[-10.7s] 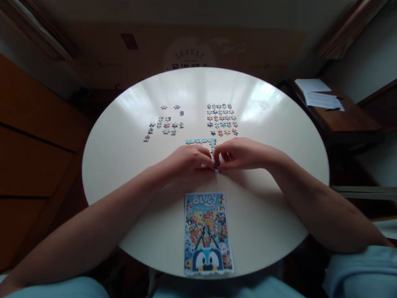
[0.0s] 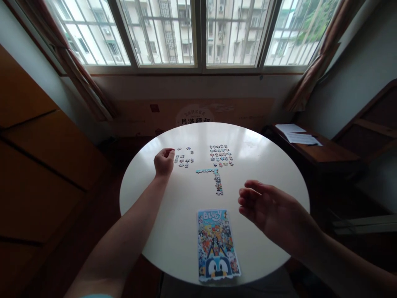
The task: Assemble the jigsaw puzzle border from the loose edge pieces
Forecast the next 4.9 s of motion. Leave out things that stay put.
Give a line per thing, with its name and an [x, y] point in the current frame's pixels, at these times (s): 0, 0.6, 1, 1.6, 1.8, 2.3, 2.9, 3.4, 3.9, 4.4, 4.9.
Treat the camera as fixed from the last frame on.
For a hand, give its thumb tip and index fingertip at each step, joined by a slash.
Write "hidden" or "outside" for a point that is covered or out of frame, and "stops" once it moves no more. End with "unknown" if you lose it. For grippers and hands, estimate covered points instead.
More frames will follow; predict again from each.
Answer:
left hand: [173, 151]/[174, 151] [172, 149]/[173, 150] [165, 132]/[167, 133] [174, 146]/[176, 146] [175, 146]/[176, 147] [171, 149]/[172, 150] [166, 149]/[170, 150] [159, 152]/[160, 150] [163, 153]/[168, 153] [182, 162]/[184, 162] [182, 161]/[182, 161]
right hand: [258, 182]/[249, 185] [236, 233]/[235, 204] unknown

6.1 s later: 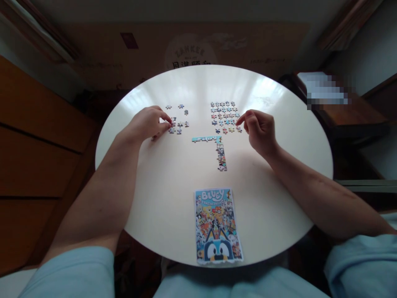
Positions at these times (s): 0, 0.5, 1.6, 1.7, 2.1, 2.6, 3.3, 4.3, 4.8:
multicolored jigsaw edge piece: [172, 125] [201, 132] [222, 160] [222, 162] [222, 162] [222, 164] [223, 172] stops
left hand: [173, 125]/[171, 126] [199, 133]/[197, 133] [217, 161]/[221, 162] [217, 162]/[222, 164] [218, 164]/[223, 168] stops
right hand: [248, 110]/[237, 127] [231, 131]/[231, 137] [227, 169]/[236, 170] [224, 171]/[235, 172] [224, 171]/[232, 172] [225, 171]/[230, 173] [232, 172]/[228, 177] [228, 172]/[226, 175] [229, 171]/[224, 178]

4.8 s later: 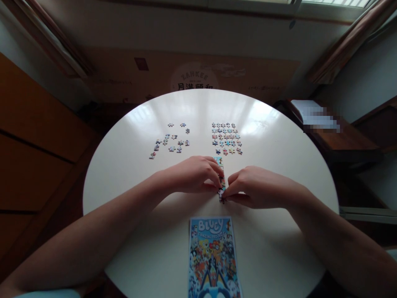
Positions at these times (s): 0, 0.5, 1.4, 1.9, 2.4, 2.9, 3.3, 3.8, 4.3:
left hand: [218, 190]/[222, 194] [218, 189]/[223, 193] [205, 167]/[208, 170] [201, 157]/[208, 163] [197, 155]/[204, 160] [186, 141]/[195, 146] [179, 136]/[182, 139] [130, 122]/[135, 118] [137, 128]/[142, 128]
right hand: [231, 197]/[225, 204] [234, 184]/[228, 190] [229, 169]/[223, 172] [226, 186]/[222, 188] [227, 183]/[223, 185] [228, 170]/[227, 171] [229, 160]/[230, 167] [229, 155]/[227, 163] [234, 154]/[230, 162]

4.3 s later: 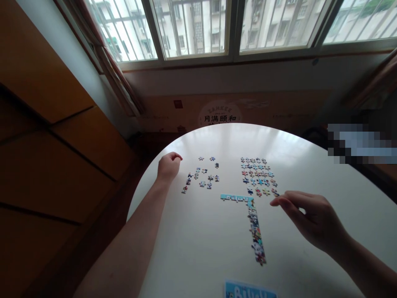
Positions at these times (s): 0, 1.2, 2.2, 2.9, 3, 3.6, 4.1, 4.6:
dark jigsaw edge piece: [188, 182] [188, 182] [190, 182] [260, 203] [260, 205] [265, 216] [265, 223] [273, 255]
left hand: [177, 161]/[181, 160] [186, 181]/[187, 180] [189, 183]/[189, 180] [260, 205]/[246, 202] [260, 207]/[247, 204] [265, 215]/[250, 211] [268, 222]/[250, 221] [256, 225]/[253, 222]
right hand: [279, 201]/[273, 209] [280, 197]/[275, 206] [280, 199]/[275, 208] [266, 213]/[265, 206] [266, 215]/[265, 209] [271, 224]/[270, 221] [274, 237]/[271, 231] [280, 252]/[276, 262]

